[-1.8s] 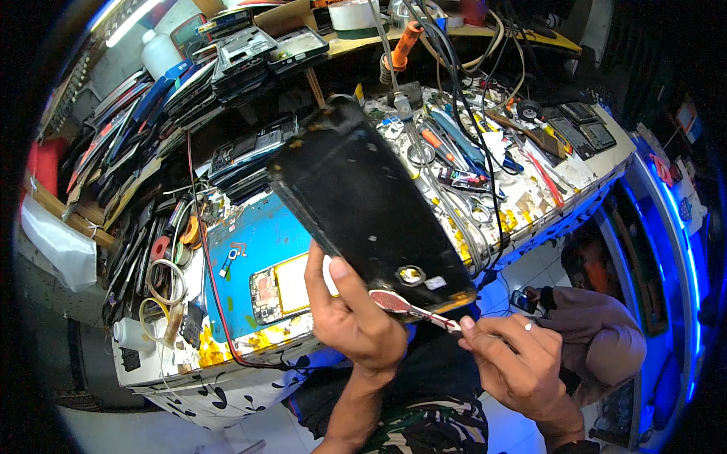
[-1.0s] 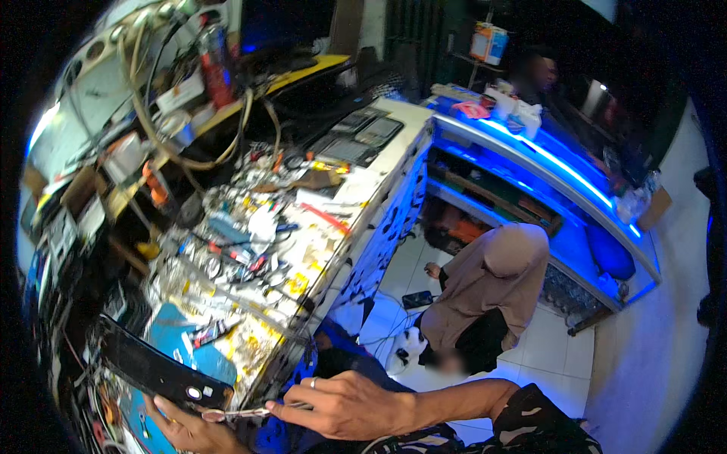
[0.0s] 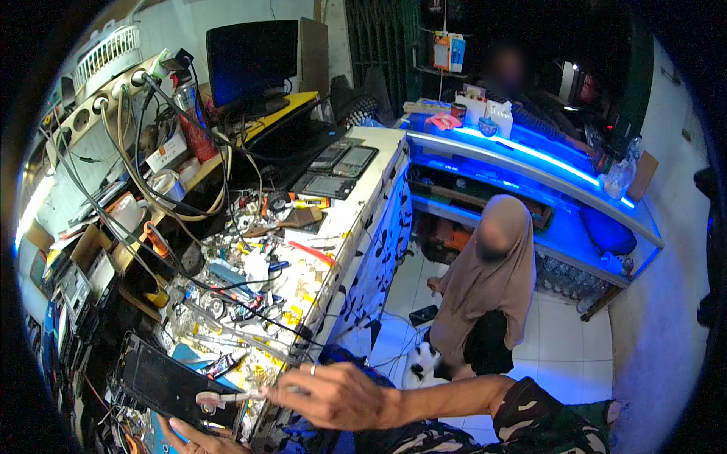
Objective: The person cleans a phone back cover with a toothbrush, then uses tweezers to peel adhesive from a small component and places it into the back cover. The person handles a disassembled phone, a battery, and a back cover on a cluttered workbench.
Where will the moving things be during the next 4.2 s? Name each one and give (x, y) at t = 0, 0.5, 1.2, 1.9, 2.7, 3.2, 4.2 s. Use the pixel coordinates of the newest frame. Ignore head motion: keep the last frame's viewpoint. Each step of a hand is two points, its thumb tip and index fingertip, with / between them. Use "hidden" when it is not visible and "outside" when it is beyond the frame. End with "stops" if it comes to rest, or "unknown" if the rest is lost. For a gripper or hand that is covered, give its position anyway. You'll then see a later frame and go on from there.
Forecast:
black phone back cover: (176, 386) (216, 357) (273, 380) (290, 382) (281, 385) (235, 379) (182, 413)
toothbrush: (241, 397) (291, 377) (243, 318) (277, 311) (287, 308) (305, 368) (320, 349)
left hand: (169, 417)/(158, 408) (218, 397)/(196, 383) (248, 412)/(233, 397) (258, 412)/(244, 395) (266, 417)/(243, 398) (238, 420)/(213, 402) outside/(179, 445)
right hand: (297, 409)/(264, 399) (324, 353)/(304, 355) (280, 297)/(250, 296) (316, 300)/(294, 292) (324, 284)/(296, 281) (328, 352)/(312, 357) (337, 350)/(312, 354)

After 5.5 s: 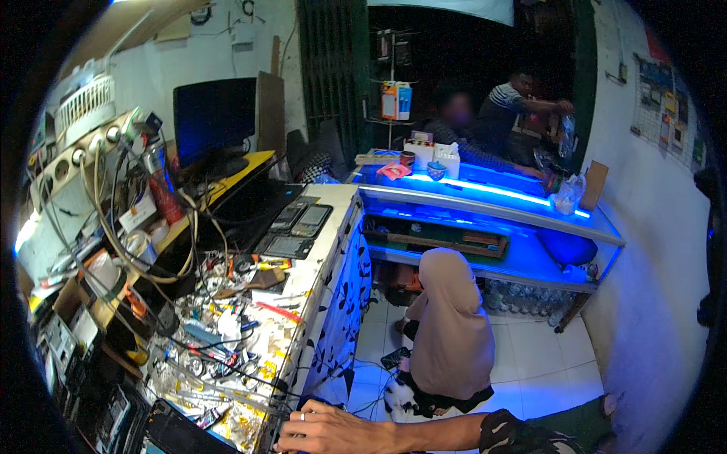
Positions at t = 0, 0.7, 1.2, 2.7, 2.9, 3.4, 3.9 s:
black phone back cover: (182, 434) (211, 422) (190, 449) outside outside outside outside
toothbrush: hidden (280, 431) (319, 390) (244, 395) (219, 383) (207, 453) (179, 448)
left hand: outside outside/(217, 449) outside/(229, 443) outside outside outside outside
right hand: (298, 448)/(283, 445) (314, 424)/(298, 417) (332, 401)/(324, 392) (260, 403)/(254, 390) (245, 409)/(244, 399) outside outside

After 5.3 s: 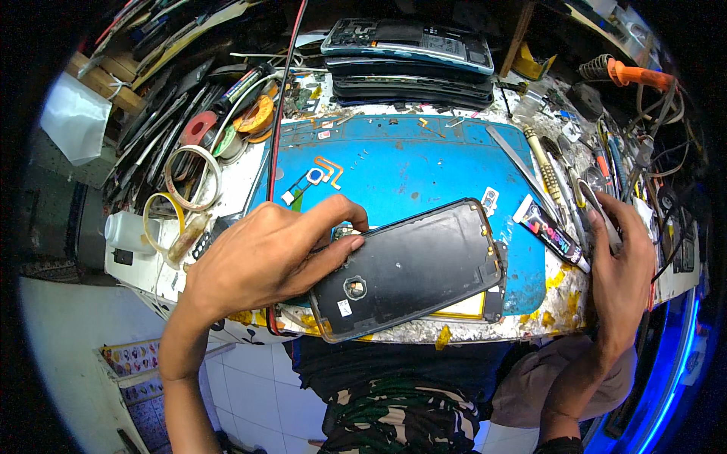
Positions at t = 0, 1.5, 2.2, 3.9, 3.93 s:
black phone back cover: (407, 268) (284, 212) (230, 218) (221, 226) (221, 226)
white tissue: hidden hidden hidden (668, 279) (642, 307)
left hand: (354, 251)/(350, 224) (212, 207)/(216, 193) (182, 229)/(184, 218) (289, 369)/(237, 327) (354, 394)/(300, 355)
right hand: (599, 215)/(604, 198) (591, 269)/(596, 255) (603, 279)/(602, 265) (680, 301)/(699, 288) (655, 320)/(677, 308)

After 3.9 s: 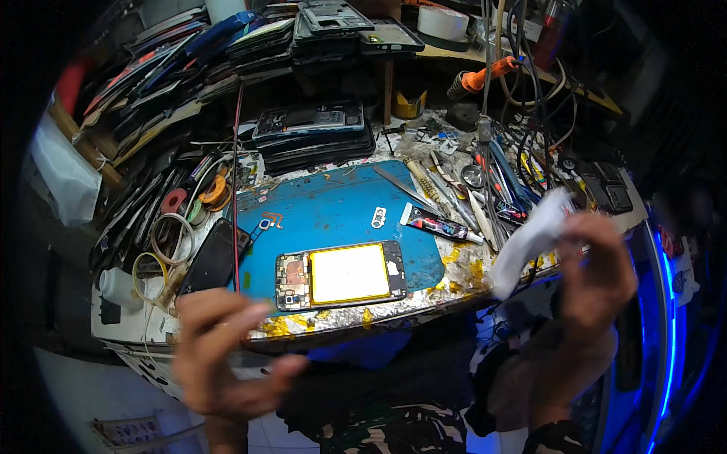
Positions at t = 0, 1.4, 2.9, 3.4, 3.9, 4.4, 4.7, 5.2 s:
white tissue: (530, 241) (308, 211) (358, 212) (363, 218) (363, 223) (365, 228) (357, 229) (357, 229)
metal tweezers: (402, 186) (442, 140) (434, 183) (436, 181) (438, 178) (434, 188) (430, 179) (430, 178)
left hand: (297, 346)/(254, 301) (303, 219)/(308, 199) (354, 250)/(373, 220) (349, 240)/(372, 210) (350, 249)/(369, 224) (358, 245)/(375, 217) (361, 240)/(370, 205) (366, 239)/(372, 202)
right hand: (555, 246)/(564, 223) (433, 170)/(427, 159) (401, 208)/(403, 206) (404, 204)/(407, 202) (403, 202)/(405, 201) (403, 211)/(405, 208) (401, 204)/(405, 203) (398, 202)/(401, 204)

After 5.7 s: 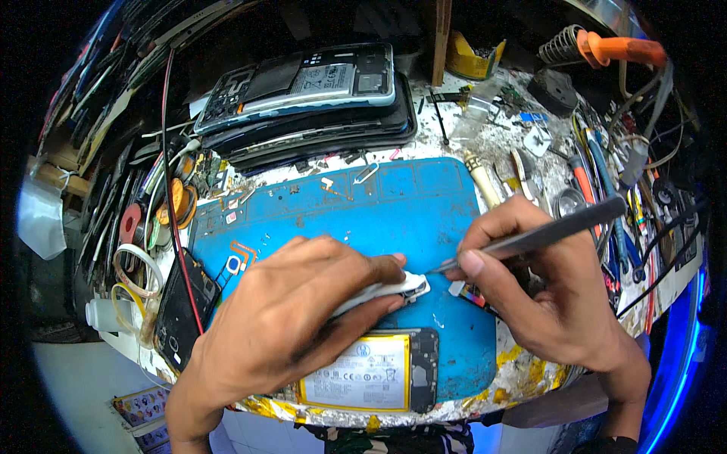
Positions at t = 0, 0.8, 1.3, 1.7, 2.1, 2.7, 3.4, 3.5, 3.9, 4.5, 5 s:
white tissue: (381, 292) (386, 305) (395, 306) (407, 310) (405, 309) (392, 301) (389, 295) (389, 296) (389, 295) (371, 295) (412, 308)
metal tweezers: (532, 238) (543, 216) (536, 230) (527, 237) (528, 238) (523, 241) (528, 247) (527, 247) (526, 242) (540, 234) (534, 241)
small white camera bezel: (417, 291) (421, 282) stops
left hand: (376, 303)/(384, 280) (388, 299)/(401, 279) (387, 296)/(400, 284) (385, 307)/(401, 290) (377, 309)/(404, 289) (394, 313)/(424, 249) (397, 302)/(428, 234) (397, 301)/(428, 236) (398, 301)/(426, 235) (376, 290)/(392, 252) (383, 308)/(409, 286)
right hand: (464, 268)/(469, 260) (481, 239)/(478, 228) (469, 263)/(474, 264) (458, 272)/(465, 268) (460, 273)/(466, 268) (455, 277)/(462, 269) (457, 280)/(462, 273) (457, 279)/(461, 273) (458, 282)/(463, 275) (470, 266)/(473, 269) (465, 273)/(470, 275)

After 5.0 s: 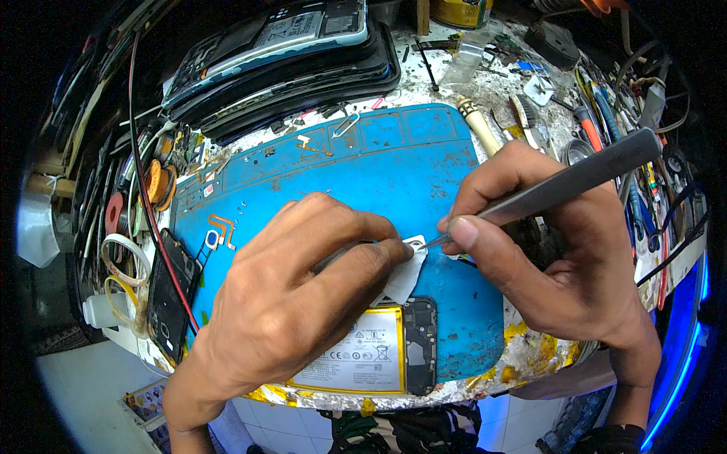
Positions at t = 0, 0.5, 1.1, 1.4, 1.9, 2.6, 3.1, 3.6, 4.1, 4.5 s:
white tissue: (403, 276) (406, 276) (405, 271) (400, 273) (389, 277) (389, 276) (390, 276) (392, 276) (369, 279) (377, 274)
metal tweezers: (543, 194) (536, 189) (531, 180) (532, 176) (531, 204) (523, 208) (525, 206) (524, 211) (537, 199) (523, 231)
small white camera bezel: (415, 243) (417, 242) (416, 240) (411, 238) (404, 243) (401, 242) (403, 241) (403, 242) (401, 246) (396, 243)
left hand: (372, 277)/(399, 250) (376, 275)/(398, 248) (384, 270)/(396, 247) (373, 266)/(393, 246) (366, 280)/(380, 251) (364, 280)/(380, 243) (360, 281)/(383, 243) (361, 278)/(384, 245) (336, 276)/(355, 243) (347, 293)/(363, 261)
right hand: (463, 232)/(469, 235) (454, 232)/(459, 227) (454, 225)/(465, 224) (453, 219)/(460, 221) (446, 242)/(448, 234) (442, 245)/(439, 231) (443, 243)/(443, 233) (447, 247)/(446, 237) (448, 226)/(449, 211) (444, 258)/(445, 242)

